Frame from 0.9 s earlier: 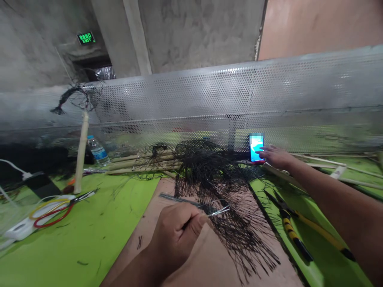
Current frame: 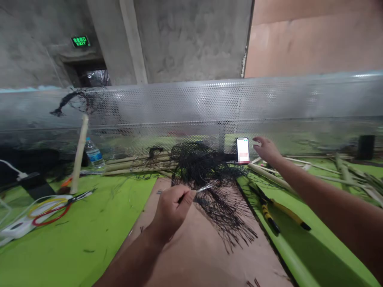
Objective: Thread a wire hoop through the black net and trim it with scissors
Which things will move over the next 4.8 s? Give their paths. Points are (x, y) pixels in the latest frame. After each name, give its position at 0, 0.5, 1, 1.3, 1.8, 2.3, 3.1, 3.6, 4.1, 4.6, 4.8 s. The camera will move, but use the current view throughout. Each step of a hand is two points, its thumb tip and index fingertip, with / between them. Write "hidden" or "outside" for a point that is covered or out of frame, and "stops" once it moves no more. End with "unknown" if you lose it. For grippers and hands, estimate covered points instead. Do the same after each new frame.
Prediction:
silver wire hoop: (200, 189) (200, 205) (203, 202) (204, 205) (207, 205) (209, 201) (204, 211) (205, 212) (204, 205) (206, 202) (205, 209)
left hand: (193, 195)/(189, 204) (197, 203)/(192, 211) (199, 205)/(194, 212) (202, 206)/(197, 213) (204, 207)/(197, 217) (208, 207)/(201, 219) (202, 213)/(195, 217) (202, 210)/(195, 215) (202, 206)/(195, 214) (204, 200)/(200, 211) (203, 208)/(196, 216)
right hand: (255, 145)/(253, 140) (197, 221)/(195, 208) (206, 208)/(205, 205) (205, 210)/(207, 207) (207, 210)/(209, 206) (213, 203)/(209, 198) (211, 218)/(202, 214) (211, 217)/(206, 216) (208, 209)/(206, 208) (216, 205)/(207, 207) (215, 211)/(207, 212)

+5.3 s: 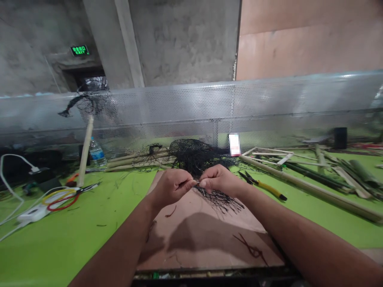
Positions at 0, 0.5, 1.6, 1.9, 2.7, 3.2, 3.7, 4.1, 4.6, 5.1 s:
silver wire hoop: (197, 183) (198, 183) (200, 177) (192, 164) (192, 167) (192, 168) (195, 168) (199, 175) (202, 180) (202, 180)
left hand: (195, 182)/(188, 187) (195, 182)/(189, 188) (197, 175)/(191, 183) (184, 165)/(179, 174) (183, 166)/(180, 174) (184, 167)/(180, 175) (185, 167)/(182, 177) (194, 174)/(189, 183) (199, 179)/(193, 186) (198, 180)/(193, 186)
right hand: (200, 183)/(207, 191) (200, 187)/(203, 189) (200, 180)/(201, 178) (196, 185)/(188, 178) unknown

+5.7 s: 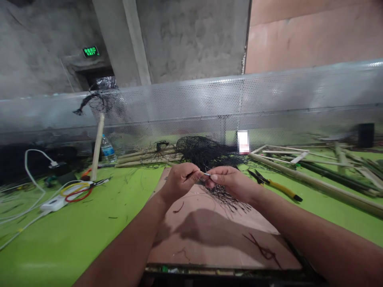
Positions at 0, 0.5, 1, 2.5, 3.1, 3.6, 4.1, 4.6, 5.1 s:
silver wire hoop: (207, 175) (206, 177) (206, 174) (209, 178) (210, 176) (210, 173) (208, 182) (207, 175) (209, 172)
left hand: (202, 173)/(197, 179) (200, 175)/(196, 179) (200, 172)/(196, 178) (207, 178)/(202, 182) (208, 175)/(202, 181) (207, 174)/(202, 181) (206, 183)/(200, 183) (206, 176)/(201, 181) (208, 173)/(202, 178)
right hand: (212, 177)/(207, 180) (212, 178)/(205, 181) (211, 177)/(206, 172) (212, 179)/(212, 186) (212, 181)/(211, 181) (213, 176)/(210, 172) (213, 185)/(208, 187) (211, 177)/(209, 176) (214, 174)/(210, 173)

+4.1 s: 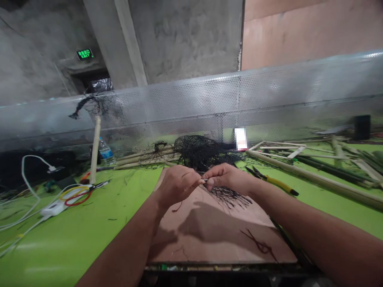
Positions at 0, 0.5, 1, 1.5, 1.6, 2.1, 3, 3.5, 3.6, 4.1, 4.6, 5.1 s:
silver wire hoop: (204, 181) (203, 174) (204, 171) (206, 181) (207, 181) (206, 175) (207, 184) (210, 185) (210, 184) (208, 180) (204, 176) (205, 176)
left hand: (202, 182)/(196, 182) (202, 175)/(197, 180) (203, 171)/(199, 177) (205, 181)/(200, 183) (205, 181)/(200, 183) (204, 175)/(199, 180) (205, 184)/(200, 184) (206, 186)/(201, 185) (205, 185)/(200, 184) (203, 180)/(197, 182) stops
right hand: (208, 184)/(204, 185) (206, 176)/(205, 175) (210, 172)/(205, 171) (209, 179)/(212, 187) (209, 181)/(211, 188) (208, 177)/(207, 180) (212, 184)/(206, 184) (214, 189)/(211, 187) (213, 191)/(211, 186) (209, 184)/(209, 178) (207, 180)/(204, 174) (208, 177)/(207, 177)

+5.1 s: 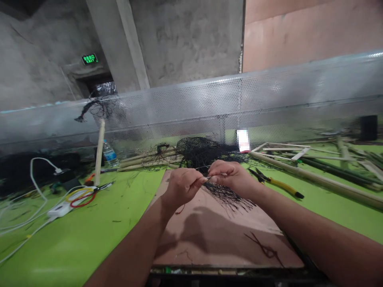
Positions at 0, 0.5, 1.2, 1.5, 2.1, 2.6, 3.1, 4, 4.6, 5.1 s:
silver wire hoop: (208, 178) (210, 175) (208, 169) (208, 169) (209, 171) (209, 173) (210, 172) (210, 172) (208, 180) (207, 181)
left hand: (206, 179)/(200, 183) (209, 173)/(202, 183) (203, 171)/(203, 165) (203, 175)/(205, 170) (204, 174)/(206, 173) (209, 175)/(207, 179) (209, 178)/(206, 175) (207, 173)/(207, 181) (205, 183)/(203, 187) (205, 182)/(201, 186)
right hand: (211, 179)/(210, 179) (214, 176)/(211, 178) (214, 171)/(212, 173) (214, 170)/(211, 173) (214, 171)/(212, 174) (215, 172)/(213, 175) (215, 170)/(213, 173) (215, 172)/(212, 174) (214, 181)/(209, 180) (212, 181)/(211, 183)

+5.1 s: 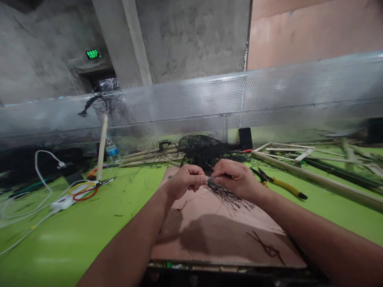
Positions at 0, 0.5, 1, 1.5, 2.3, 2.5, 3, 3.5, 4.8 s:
silver wire hoop: (210, 179) (200, 162) (200, 159) (203, 160) (189, 157) (190, 157) (186, 154) (202, 164) (202, 160)
yellow-handled pliers: (275, 182) (275, 182) (275, 182) (275, 182) (264, 182) (262, 178) (256, 162) (219, 164) (224, 172)
left hand: (208, 179)/(204, 183) (186, 155)/(185, 160) (216, 187)/(211, 190) (184, 152)/(186, 150) (169, 150)/(171, 146) (169, 150)/(171, 146) (166, 149)/(169, 147) (184, 156)/(186, 153) (186, 155)/(188, 160)
right hand: (215, 179)/(214, 180) (231, 149)/(228, 140) (217, 159)/(218, 168) (219, 157)/(219, 166) (258, 188)/(275, 193) unknown

